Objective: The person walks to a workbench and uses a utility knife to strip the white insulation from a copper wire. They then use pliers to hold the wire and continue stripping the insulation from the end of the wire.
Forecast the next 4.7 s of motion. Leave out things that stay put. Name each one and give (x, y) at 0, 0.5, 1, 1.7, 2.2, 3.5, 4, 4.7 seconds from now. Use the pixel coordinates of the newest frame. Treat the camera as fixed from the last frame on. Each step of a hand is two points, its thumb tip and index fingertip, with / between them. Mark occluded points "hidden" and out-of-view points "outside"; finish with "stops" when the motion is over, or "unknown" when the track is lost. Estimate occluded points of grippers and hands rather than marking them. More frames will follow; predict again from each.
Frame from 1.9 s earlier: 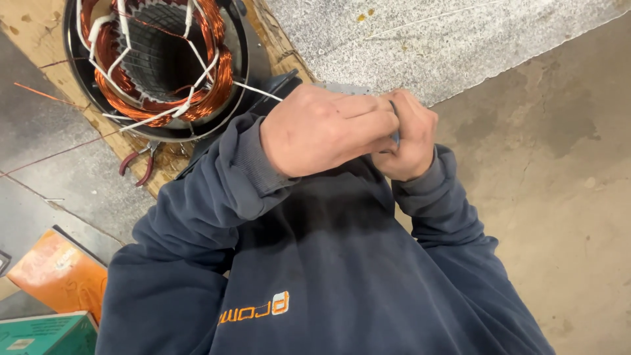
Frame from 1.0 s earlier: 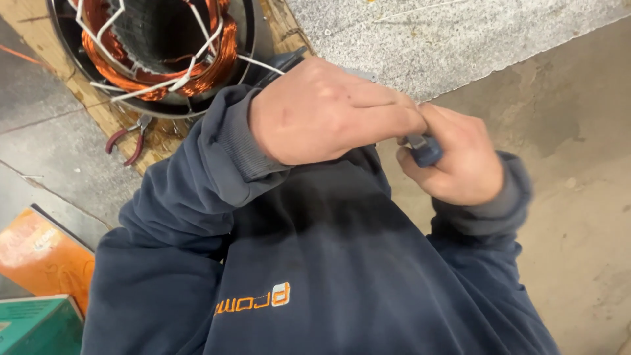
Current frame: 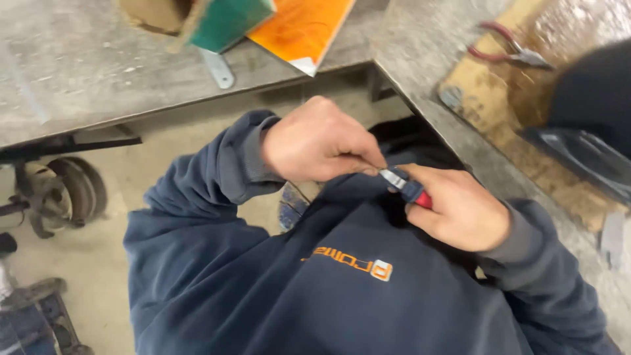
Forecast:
red and blue diagonal cutters: (408, 188) (479, 188) (555, 254) outside outside stops
red-handled needle-nose pliers: (511, 51) (511, 51) (511, 51) (511, 51) (511, 51) (511, 51) (491, 61) (487, 177)
motor stator with copper windings: (596, 113) (596, 113) (596, 113) (596, 113) (596, 113) outside outside outside
left hand: (365, 174)/(376, 164) (120, 28)/(130, 16) outside outside outside (562, 203)/(598, 196) (455, 75)/(487, 32) (465, 185)/(478, 199)
right hand: (409, 214)/(387, 178) (461, 212)/(450, 176) (534, 260)/(556, 247) (627, 277)/outside (589, 267)/(605, 266) (537, 200)/(575, 200) (507, 234)/(517, 232) (496, 207)/(476, 169)

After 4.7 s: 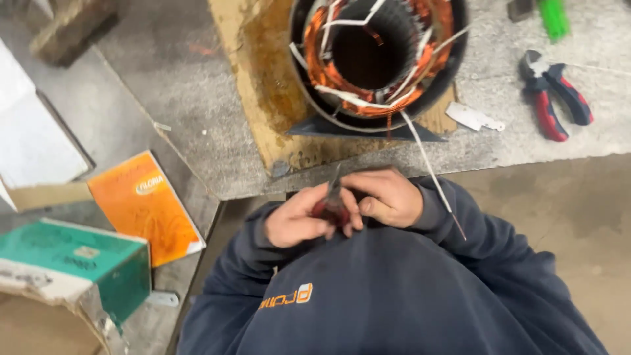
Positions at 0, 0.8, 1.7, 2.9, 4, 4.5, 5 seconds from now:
red-handled needle-nose pliers: (333, 200) (327, 155) (332, 146) (343, 153) (351, 159) stops
flat metal knife blade: (473, 117) (473, 117) (473, 117) (473, 117) (382, 131) (382, 110) (373, 104)
left hand: (322, 227)/(354, 205) (307, 162)/(327, 150) (311, 154)/(329, 142) (334, 181)/(326, 161) (348, 182)/(326, 162) stops
right hand: (363, 205)/(338, 180) (383, 177)/(367, 169) (383, 175)/(368, 166) (409, 190)/(404, 171) (400, 148)/(392, 125) (402, 144)/(394, 117) (411, 141)/(386, 118)

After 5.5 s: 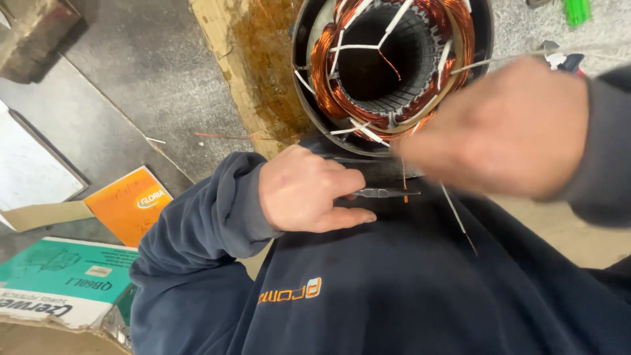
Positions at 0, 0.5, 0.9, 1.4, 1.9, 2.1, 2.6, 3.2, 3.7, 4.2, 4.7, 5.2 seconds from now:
red-handled needle-nose pliers: (367, 192) (362, 191) (361, 189) (357, 188) (350, 181) (347, 167) (345, 179) (355, 182) (351, 183) (338, 176) (327, 176) (338, 176)
flat metal knife blade: (396, 164) (399, 180) (400, 144) (401, 155) (402, 168) (445, 149) (428, 155) (443, 145) (435, 160) (428, 154) (430, 163) (432, 163)
left hand: (365, 223)/(338, 199) (364, 219)/(336, 195) (365, 221)/(343, 195) (362, 220)/(340, 195) (356, 215)/(336, 193) (350, 205)/(328, 192) (353, 224)/(330, 193) (353, 233)/(342, 197) (350, 240)/(337, 200) (333, 235)/(336, 194) (331, 232)/(319, 192) (342, 235)/(324, 192)
right hand: (445, 162)/(415, 145) (424, 166)/(415, 153) (424, 149)/(423, 135) (420, 171)/(422, 153) (425, 170)/(427, 152) (483, 143)/(500, 124) (431, 171)/(429, 139) (424, 179)/(422, 163) (424, 170)/(423, 160) (431, 156)/(426, 143) (430, 175)/(429, 162) (439, 168)/(433, 156)

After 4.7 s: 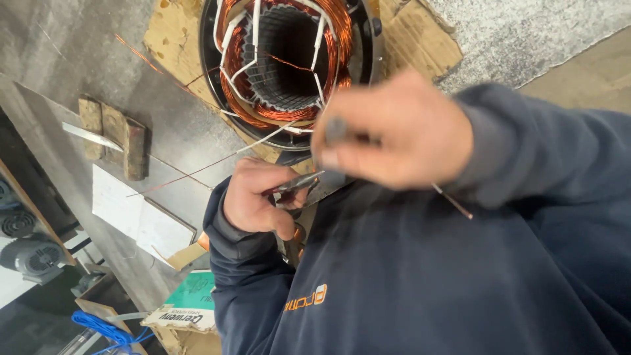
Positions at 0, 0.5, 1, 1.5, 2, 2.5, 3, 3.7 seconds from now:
red-handled needle-nose pliers: (293, 184) (294, 182) (294, 170) (295, 175) (312, 168) (313, 168) (316, 162) (318, 168)
flat metal knife blade: (335, 148) (329, 150) (332, 144) (348, 140) (357, 140) (365, 140) (383, 115) (361, 132)
left hand: (304, 233)/(297, 199) (299, 236)/(298, 198) (288, 182)/(298, 192) (282, 190)/(294, 200) (293, 177)/(301, 189) (304, 178)/(308, 194) (308, 176)/(310, 197) (311, 180)/(311, 196)
right hand: (331, 162)/(323, 150) (324, 154)/(319, 145) (315, 160)/(320, 147) (328, 143)/(343, 139) (351, 133)/(360, 125) (365, 118)/(372, 108) (371, 93)/(383, 83) (357, 109)/(366, 94)

